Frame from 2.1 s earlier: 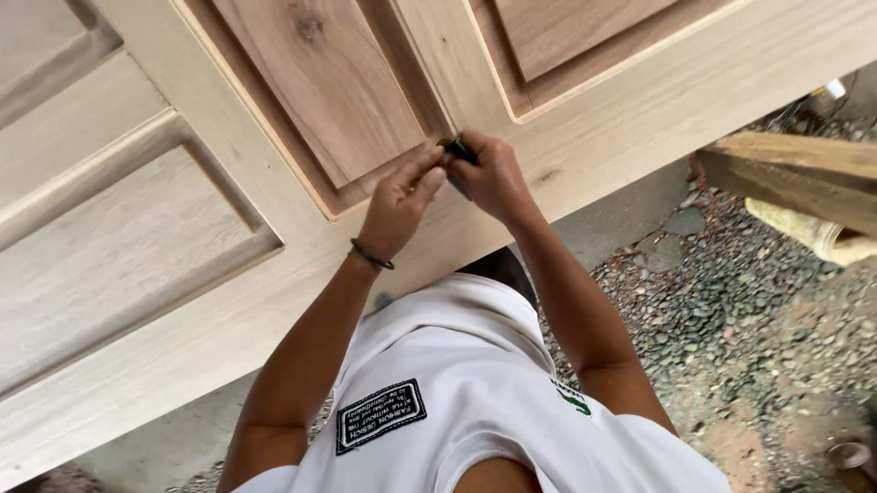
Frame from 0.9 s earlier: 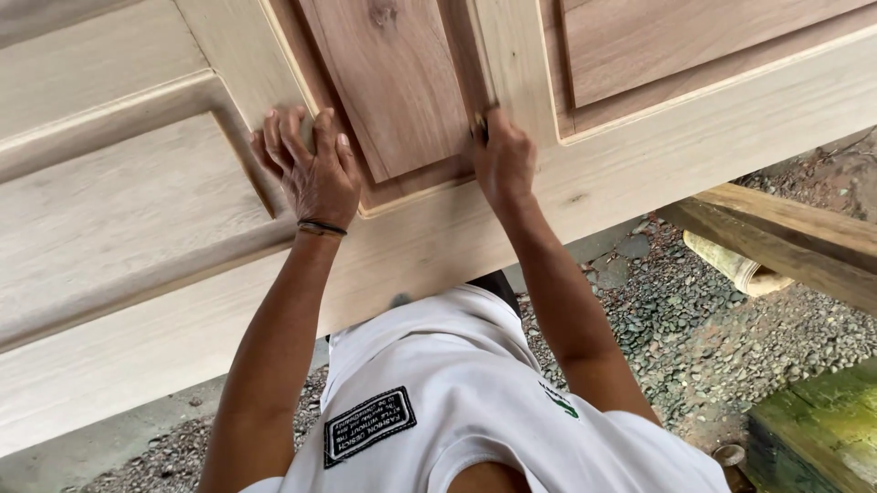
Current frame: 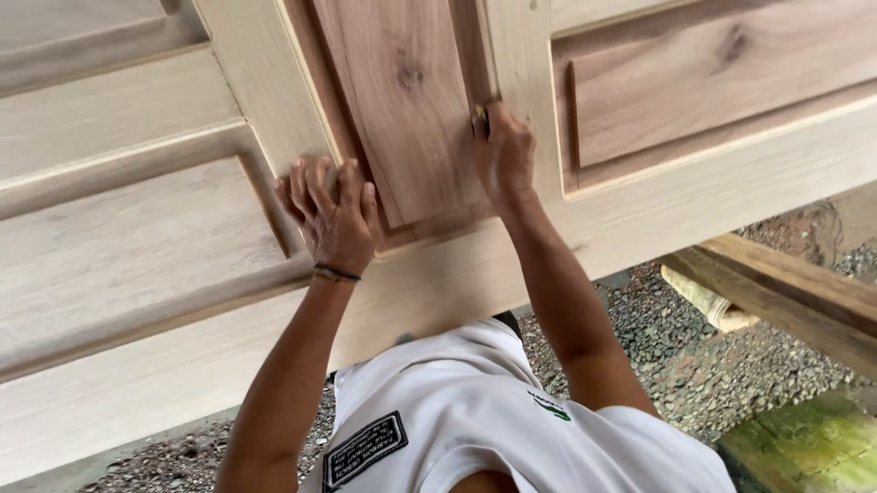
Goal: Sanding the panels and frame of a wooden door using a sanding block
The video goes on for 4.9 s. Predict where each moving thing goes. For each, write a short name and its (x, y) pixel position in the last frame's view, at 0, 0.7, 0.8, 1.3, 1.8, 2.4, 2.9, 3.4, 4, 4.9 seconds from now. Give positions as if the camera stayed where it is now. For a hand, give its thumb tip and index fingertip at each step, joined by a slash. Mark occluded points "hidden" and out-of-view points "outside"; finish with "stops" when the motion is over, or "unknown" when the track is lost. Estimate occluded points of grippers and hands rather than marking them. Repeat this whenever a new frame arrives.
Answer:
black and yellow sanding block: (481, 122) (461, 3) outside (472, 74) (470, 127) (468, 189) outside (458, 37) (470, 95) (511, 183)
left hand: (368, 183)/(353, 164) (365, 184)/(349, 164) (365, 186)/(348, 165) (367, 180)/(349, 162) (357, 169)/(349, 151) (362, 197)/(353, 179) (366, 192)/(355, 172) (363, 190)/(356, 174) (365, 192)/(359, 178) (364, 194)/(356, 182)
right hand: (480, 117)/(484, 125) outside outside (478, 71)/(481, 89) unknown

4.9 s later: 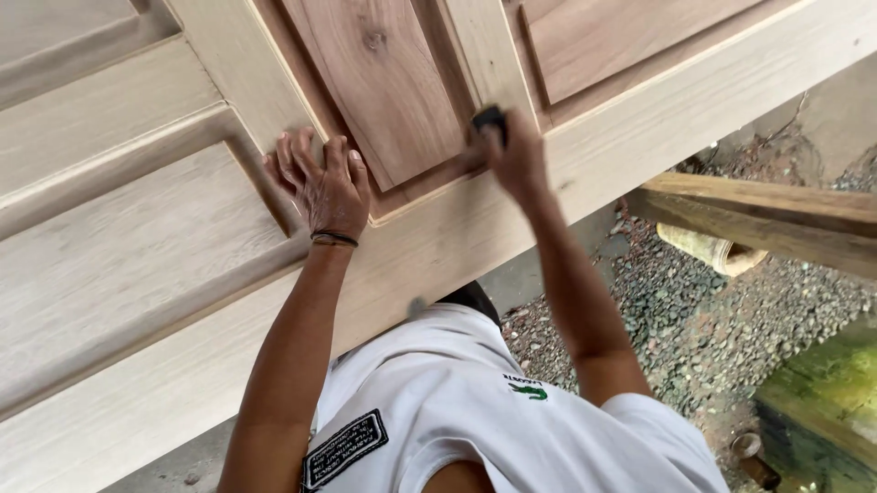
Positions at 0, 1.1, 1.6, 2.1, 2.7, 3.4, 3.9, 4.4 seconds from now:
black and yellow sanding block: (489, 125) hidden (479, 148) (356, 178) (353, 179) (350, 179) (309, 74) hidden
left hand: (352, 153)/(343, 143) (344, 141)/(336, 132) (340, 170)/(312, 137) (211, 176)/(173, 162) (204, 159)/(154, 150) (207, 164)/(165, 152) (197, 157)/(159, 149) (197, 160)/(160, 151)
right hand: (495, 125)/(499, 118) outside (471, 148)/(481, 145) (351, 183)/(356, 180) outside (361, 194)/(354, 163) (321, 96)/(315, 62) outside

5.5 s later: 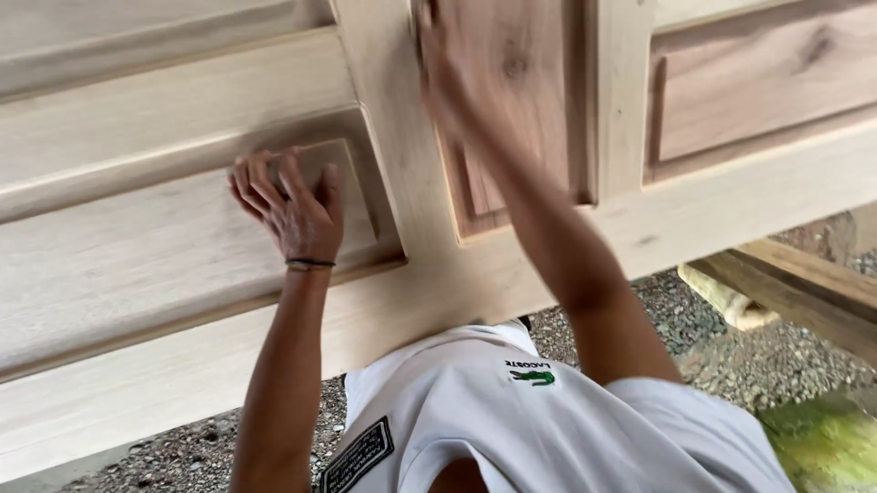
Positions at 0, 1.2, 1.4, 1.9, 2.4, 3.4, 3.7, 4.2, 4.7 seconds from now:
black and yellow sanding block: (426, 22) (478, 190) (467, 207) (474, 227) (465, 219) (454, 178) outside outside hidden
left hand: (326, 164)/(293, 151) (331, 182)/(300, 167) (335, 185)/(303, 168) (337, 187)/(305, 171) (334, 185)/(303, 168) (329, 173)/(298, 159) (332, 171)/(294, 156) (337, 172)/(305, 156) (336, 166)/(301, 160)
right hand: (430, 56)/(411, 77) (476, 197)/(469, 187) (459, 212)/(469, 215) (466, 231)/(471, 232) (459, 226)/(460, 210) (438, 176)/(452, 185) outside outside outside

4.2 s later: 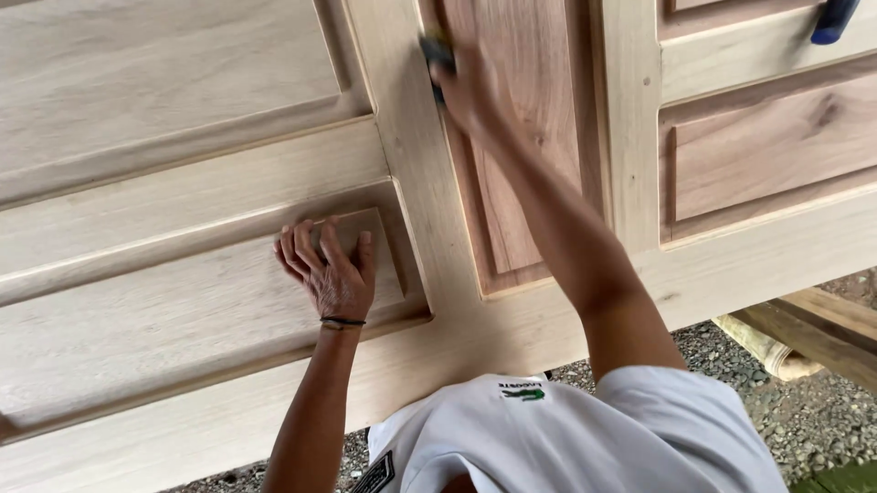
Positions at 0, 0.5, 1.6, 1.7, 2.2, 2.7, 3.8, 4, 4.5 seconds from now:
black and yellow sanding block: (437, 62) hidden (477, 319) (469, 291) (445, 252) hidden (368, 28) outside (417, 258)
left hand: (362, 234)/(334, 221) (361, 229)/(330, 224) (354, 240)/(330, 225) (356, 239)/(331, 224) (349, 236)/(321, 226) (349, 237)/(321, 226) (363, 256)/(330, 231) (362, 255)/(332, 231) (339, 262)/(320, 236)
right hand: (423, 64)/(443, 47) (408, 28)/(415, 15) (472, 330)/(464, 305) (465, 307)/(459, 283) (449, 272)/(435, 247) (424, 9)/outside (376, 62)/(354, 21) outside (416, 278)/(396, 254)

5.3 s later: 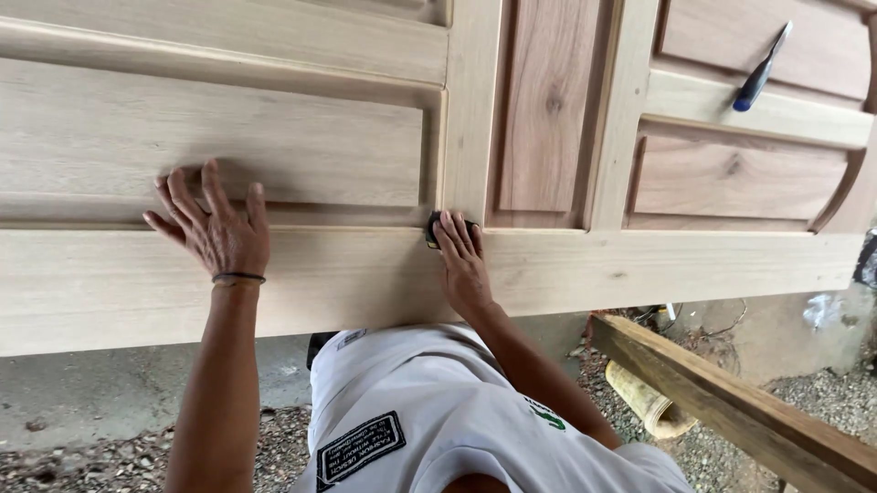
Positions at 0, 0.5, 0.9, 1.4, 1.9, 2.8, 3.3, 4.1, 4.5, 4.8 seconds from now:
black and yellow sanding block: (448, 231) outside outside (522, 191) outside outside (536, 77) (549, 15) (540, 187) outside
left hand: (253, 181)/(213, 160) (275, 98)/(225, 71) (276, 94)/(228, 72) (329, 83)/(291, 44) (412, 31)/outside (404, 30)/outside (404, 38)/(362, 4) (404, 32)/(362, 4) (407, 38)/(367, 4) (405, 34)/outside
right hand: (445, 245)/(436, 219) (453, 7)/outside outside (516, 203)/(510, 175) outside (515, 10)/outside (526, 85)/(522, 57) (535, 30)/(531, 7) (527, 201)/(522, 176) outside

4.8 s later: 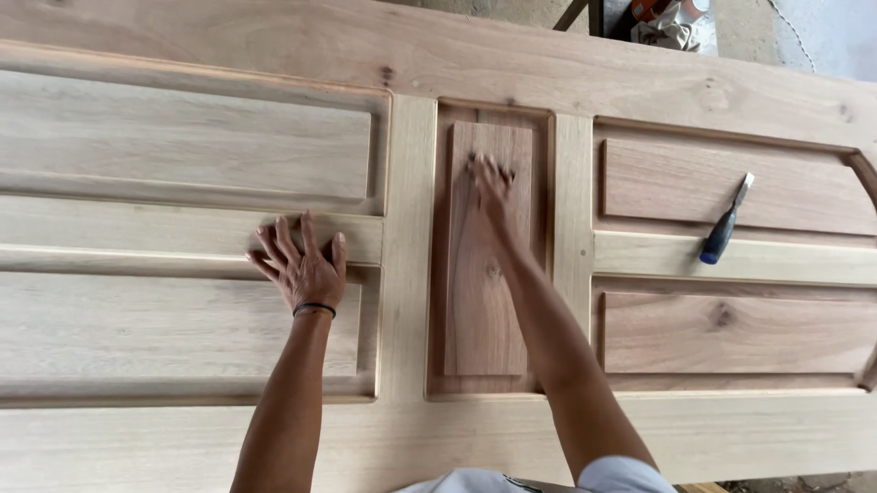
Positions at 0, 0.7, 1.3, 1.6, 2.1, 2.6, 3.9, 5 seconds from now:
black and yellow sanding block: (489, 173) (494, 363) (515, 132) (511, 288) (518, 198) (515, 281) (535, 132) (527, 126)
right hand: (476, 163)/(480, 154) (483, 376)/(472, 349) (511, 153)/(495, 123) (505, 302)/(498, 276) (515, 225)/(505, 188) (509, 283)/(507, 260) (529, 147)/(534, 147) (538, 129)/(523, 125)

